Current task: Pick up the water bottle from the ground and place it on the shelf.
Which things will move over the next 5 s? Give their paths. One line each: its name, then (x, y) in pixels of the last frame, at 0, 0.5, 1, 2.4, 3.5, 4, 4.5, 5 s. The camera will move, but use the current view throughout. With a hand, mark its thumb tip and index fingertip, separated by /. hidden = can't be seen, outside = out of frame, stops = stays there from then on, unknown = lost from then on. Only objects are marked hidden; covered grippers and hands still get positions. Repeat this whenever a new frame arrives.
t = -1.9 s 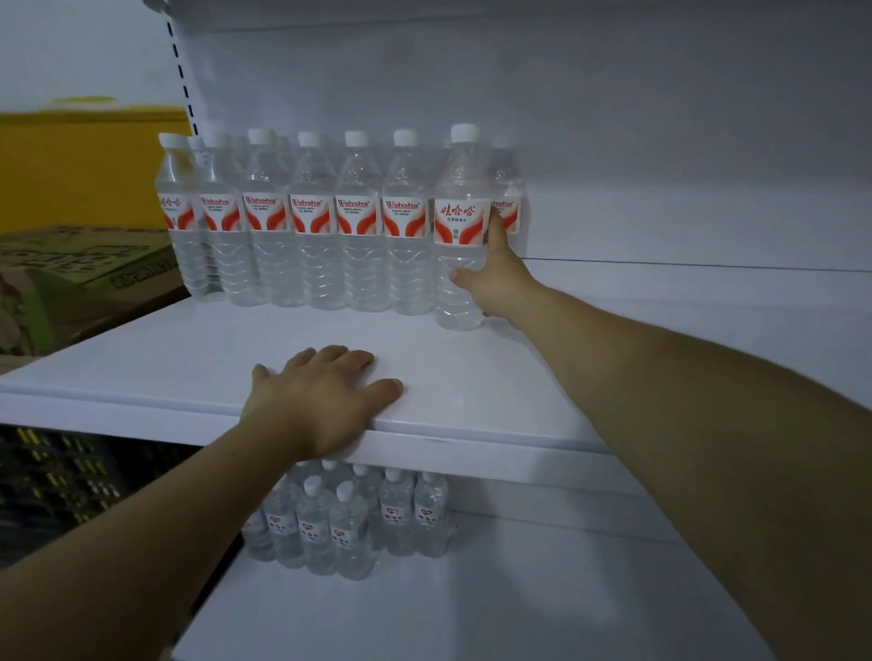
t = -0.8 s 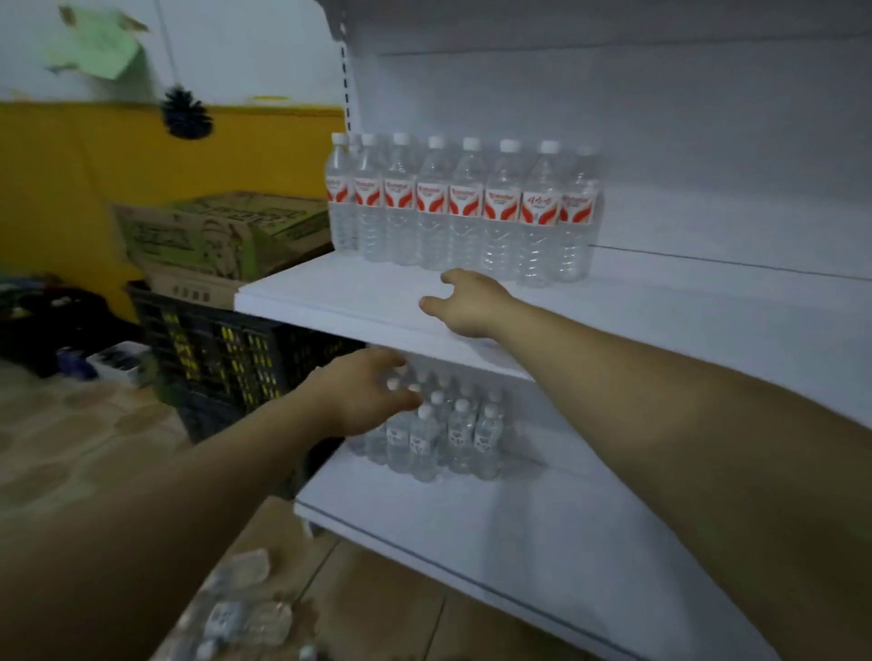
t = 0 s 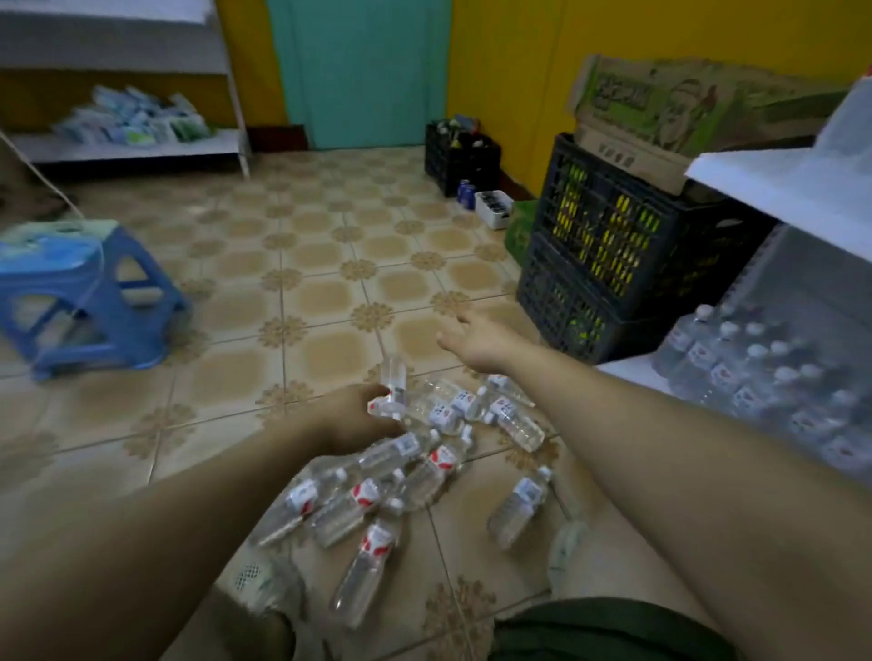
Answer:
clear water bottle with red and white label: (365, 568) (365, 568) (369, 547) (778, 232) outside outside outside outside
left hand: (406, 422)/(389, 384) (368, 494)/(353, 479) (369, 559)/(363, 554) (694, 321)/(701, 251) outside outside outside outside
right hand: (433, 332)/(460, 309) (400, 445)/(404, 448) (368, 516)/(380, 523) (810, 131)/(806, 122) outside outside outside outside

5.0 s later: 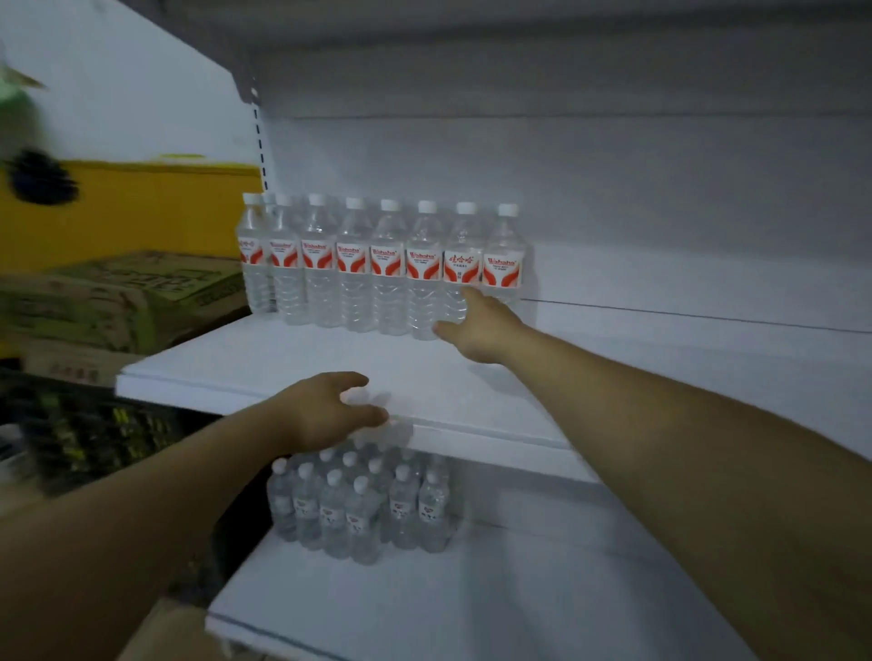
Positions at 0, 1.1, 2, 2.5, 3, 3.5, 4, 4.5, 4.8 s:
clear water bottle with red and white label: outside outside outside outside outside (318, 478) (404, 314) (305, 284) (288, 278)
left hand: (397, 407)/(376, 387) outside outside outside outside outside/(287, 499) (306, 413)/(295, 372) (248, 361)/(230, 356) (214, 367)/(228, 351)
right hand: (430, 322)/(461, 283) outside outside outside outside (256, 518)/(375, 349) (381, 322)/(429, 258) (292, 291)/(329, 251) (273, 303)/(306, 266)

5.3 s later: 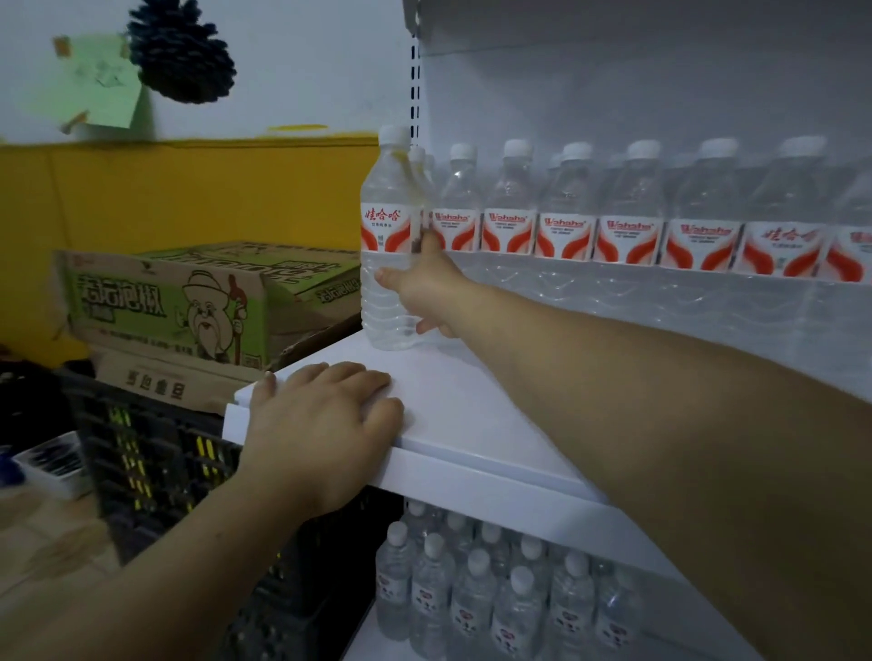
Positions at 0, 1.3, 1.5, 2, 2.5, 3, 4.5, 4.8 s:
clear water bottle with red and white label: hidden hidden hidden hidden hidden hidden (797, 256) (578, 254)
left hand: (386, 394)/(394, 363) outside/(175, 654) unknown
right hand: (378, 271)/(419, 232) (275, 415)/(362, 334) outside unknown

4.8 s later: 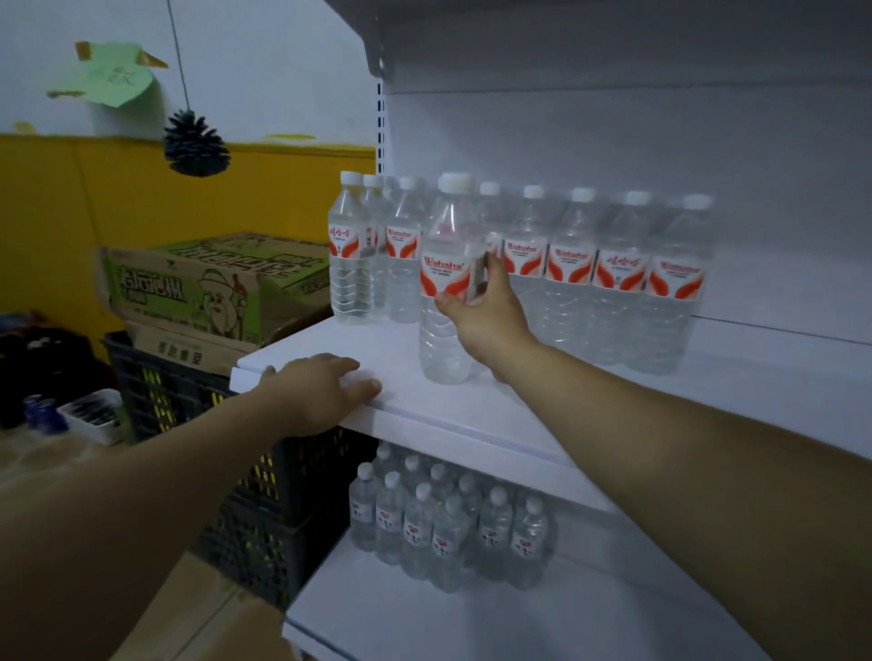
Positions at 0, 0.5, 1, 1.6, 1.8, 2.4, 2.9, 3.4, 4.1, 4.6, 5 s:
clear water bottle with red and white label: (448, 281) (398, 262) (386, 254) (378, 257) stops
left hand: (378, 376)/(356, 358) (374, 368)/(361, 344) (374, 368)/(363, 345) (361, 370)/(343, 343) (312, 432)/(293, 376) unknown
right hand: (435, 290)/(467, 250) (387, 296)/(418, 255) (373, 286)/(407, 252) (357, 287)/(402, 260) (328, 304)/(371, 280) outside outside outside outside outside unknown

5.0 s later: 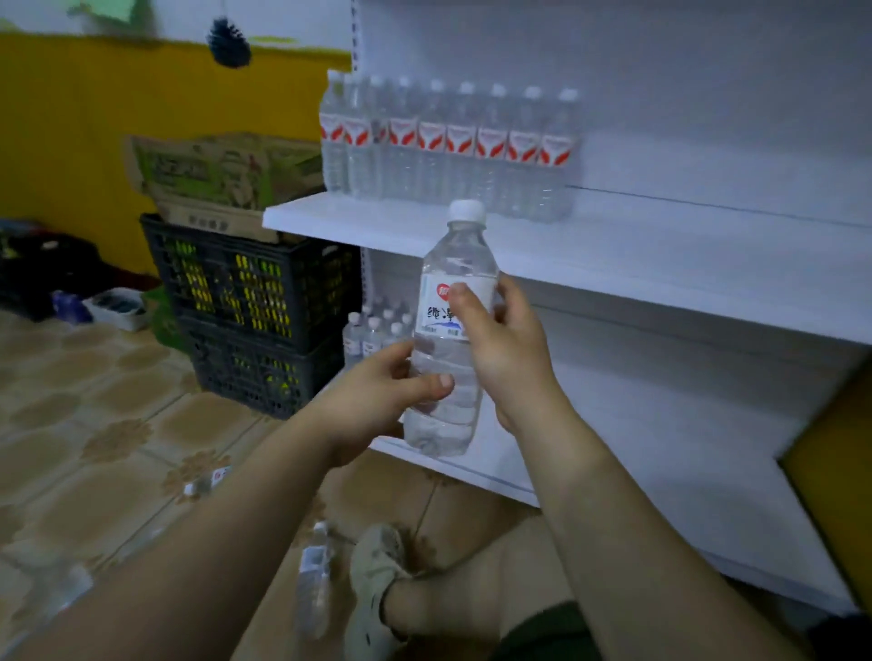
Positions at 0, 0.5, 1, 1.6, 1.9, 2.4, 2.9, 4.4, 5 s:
clear water bottle with heart logo label: (451, 331) (467, 354) (442, 380) (442, 370) stops
clear water bottle with heart logo label: (315, 581) (315, 581) (315, 581) (315, 581) (315, 581) (315, 581) (315, 581) (432, 355) (505, 364)
left hand: (457, 379)/(451, 351) (468, 395)/(463, 357) (434, 404)/(432, 383) (415, 429)/(407, 410) (416, 428)/(407, 409) (389, 437)/(373, 423) (314, 562)/(287, 552) (433, 391)/(434, 369) (503, 409)/(510, 375)
right hand: (446, 287)/(457, 274) (461, 323)/(476, 303) (438, 369)/(449, 352) (432, 373)/(447, 351) (439, 366)/(456, 346) (432, 364)/(454, 349) (354, 475)/(372, 469) (447, 314)/(449, 309) (506, 328)/(519, 312)

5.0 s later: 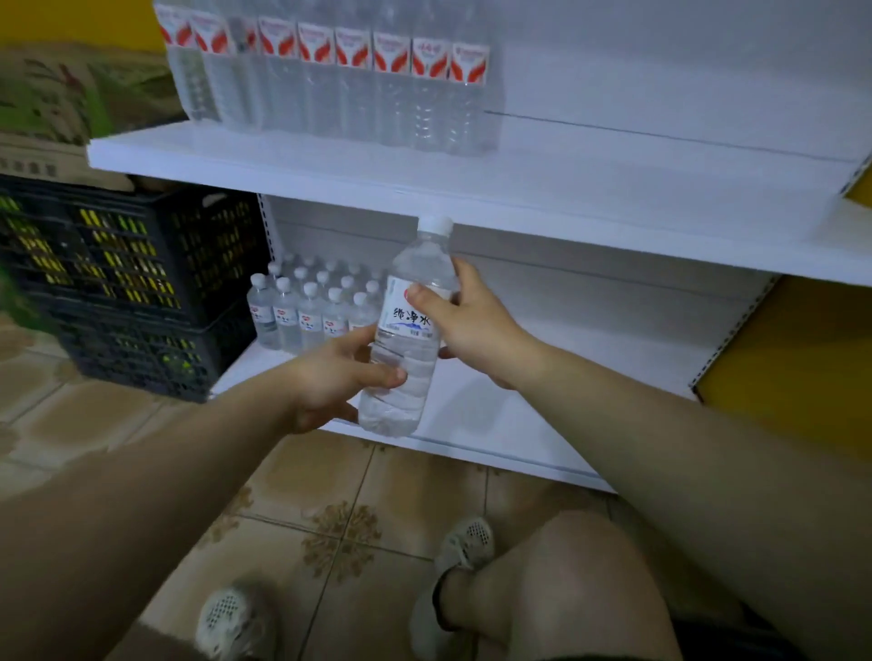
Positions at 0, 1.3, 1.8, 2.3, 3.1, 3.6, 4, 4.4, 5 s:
clear water bottle with heart logo label: (407, 328) (393, 340) (392, 331) (373, 328) hidden hidden hidden hidden hidden
left hand: (409, 382)/(416, 341) (364, 406)/(354, 385) (364, 406)/(354, 385) (322, 394)/(311, 373) outside outside outside outside outside
right hand: (403, 284)/(421, 263) (385, 347)/(403, 321) (382, 339)/(402, 311) (355, 342)/(381, 325) (32, 341)/(95, 279) outside outside outside outside

